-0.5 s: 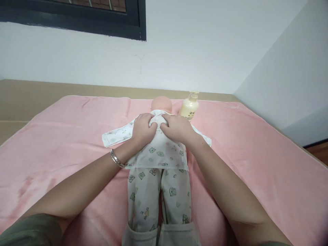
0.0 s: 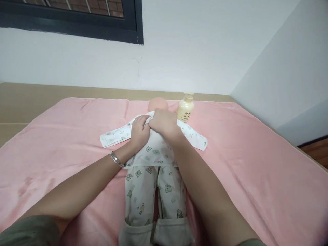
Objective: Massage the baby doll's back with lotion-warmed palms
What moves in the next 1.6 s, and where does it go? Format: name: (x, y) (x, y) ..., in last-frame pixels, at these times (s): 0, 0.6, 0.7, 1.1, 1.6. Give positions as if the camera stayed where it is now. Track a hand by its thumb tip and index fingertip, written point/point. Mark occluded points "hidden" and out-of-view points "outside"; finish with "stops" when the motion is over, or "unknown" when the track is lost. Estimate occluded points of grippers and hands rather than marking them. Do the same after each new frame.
left hand: (149, 123)/(153, 119) (154, 108)/(159, 104) (160, 93)/(168, 93) (172, 78)/(180, 87) (157, 76)/(175, 84)
right hand: (154, 121)/(154, 117) (194, 90)/(191, 79) (191, 93)/(193, 77) (187, 94)/(187, 92) (185, 95)/(189, 91)

